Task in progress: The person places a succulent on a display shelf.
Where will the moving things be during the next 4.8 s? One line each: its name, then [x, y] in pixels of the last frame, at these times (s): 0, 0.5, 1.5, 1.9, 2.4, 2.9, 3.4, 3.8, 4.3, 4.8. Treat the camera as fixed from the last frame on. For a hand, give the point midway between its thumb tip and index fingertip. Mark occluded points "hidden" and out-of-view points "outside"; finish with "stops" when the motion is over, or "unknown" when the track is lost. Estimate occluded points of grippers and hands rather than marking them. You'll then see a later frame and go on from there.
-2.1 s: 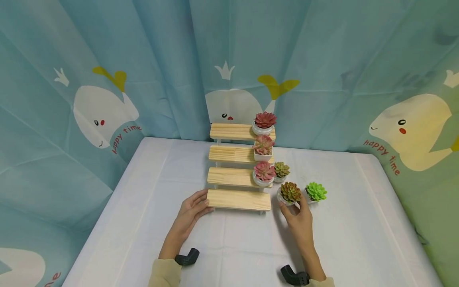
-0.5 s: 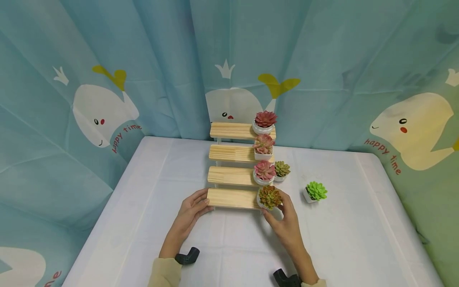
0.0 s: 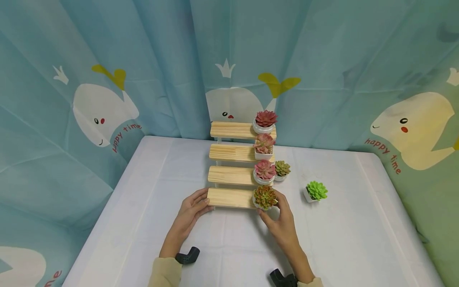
right hand: [263, 201] [262, 201] [272, 201] [286, 202] [308, 203] [322, 202] [319, 196] stops

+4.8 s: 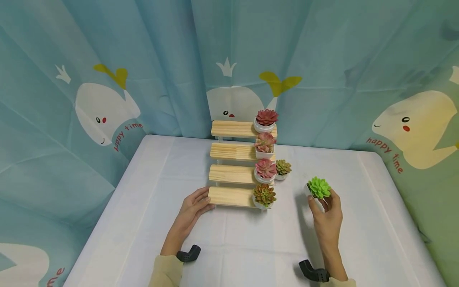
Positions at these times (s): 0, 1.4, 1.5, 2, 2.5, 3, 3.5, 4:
bright green succulent in square white pot: [318, 189] [268, 183] [261, 185] [235, 189] [224, 192] [221, 191] stops
right hand: [318, 193] [266, 188] [259, 189] [234, 193] [225, 195] stops

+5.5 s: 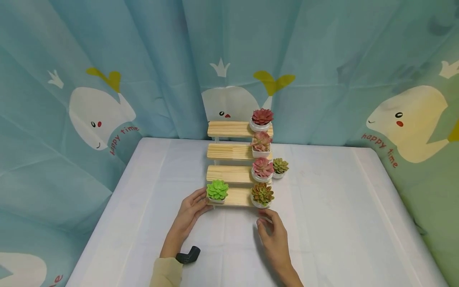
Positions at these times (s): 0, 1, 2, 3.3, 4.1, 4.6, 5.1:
pale olive succulent in round white pot: [280, 167] [280, 167] [280, 169] [294, 171] [290, 162] [252, 159] [232, 161]
right hand: [258, 217] [285, 185] [280, 172] [293, 173] [286, 164] [251, 162] [232, 163]

